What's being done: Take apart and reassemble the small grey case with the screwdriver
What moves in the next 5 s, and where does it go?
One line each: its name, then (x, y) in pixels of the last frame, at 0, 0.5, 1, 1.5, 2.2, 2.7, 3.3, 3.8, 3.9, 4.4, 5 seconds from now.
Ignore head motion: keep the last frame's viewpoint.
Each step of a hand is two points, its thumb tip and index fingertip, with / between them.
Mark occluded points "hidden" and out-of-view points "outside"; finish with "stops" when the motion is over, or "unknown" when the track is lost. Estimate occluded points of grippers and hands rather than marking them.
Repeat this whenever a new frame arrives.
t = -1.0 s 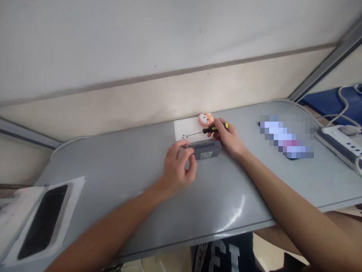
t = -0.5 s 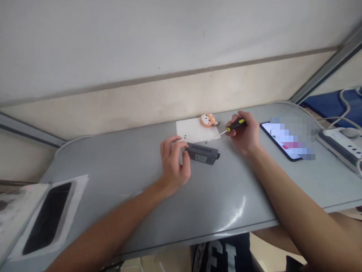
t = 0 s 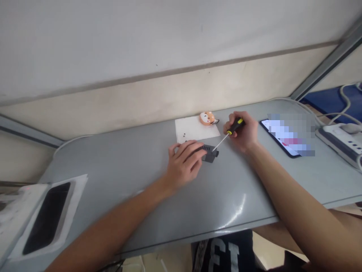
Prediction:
black and yellow screwdriver: (230, 132) (230, 133) (212, 126) (208, 128) (212, 124) (217, 121) (226, 120) (217, 134) (216, 134) (216, 129) (207, 131)
tiny black screw: (184, 133) (184, 133) (184, 133) (186, 132) (188, 128) (194, 123) (199, 126) (192, 148) (192, 149) hidden hidden
left hand: (197, 155)/(207, 155) (198, 156)/(211, 154) (201, 158)/(215, 154) (196, 157)/(200, 150) (199, 150)/(198, 148) (202, 153)/(199, 144) (197, 150)/(195, 159) (181, 144)/(188, 147) (182, 146)/(188, 148) (183, 151)/(192, 154) (183, 151)/(192, 152)
right hand: (234, 110)/(236, 123) (234, 111)/(237, 124) (220, 113)/(214, 125) (212, 119)/(208, 128) (222, 113)/(214, 122) (231, 108)/(222, 117) (241, 107)/(237, 116) (228, 118)/(222, 127) (227, 119)/(222, 128) (226, 116)/(221, 125) (213, 121)/(208, 129)

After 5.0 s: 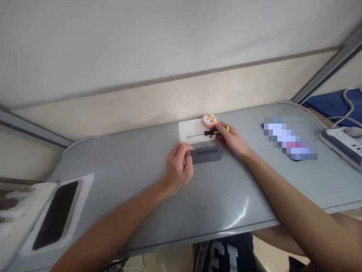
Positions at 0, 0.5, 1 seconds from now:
black and yellow screwdriver: (210, 133) (239, 126) (232, 132)
tiny black screw: (187, 137) (213, 137) (211, 147)
left hand: (186, 152)/(194, 153) (191, 155)/(199, 151) (199, 159)/(205, 149)
right hand: (215, 124)/(211, 131) (253, 107)/(249, 119) (243, 111)/(241, 124)

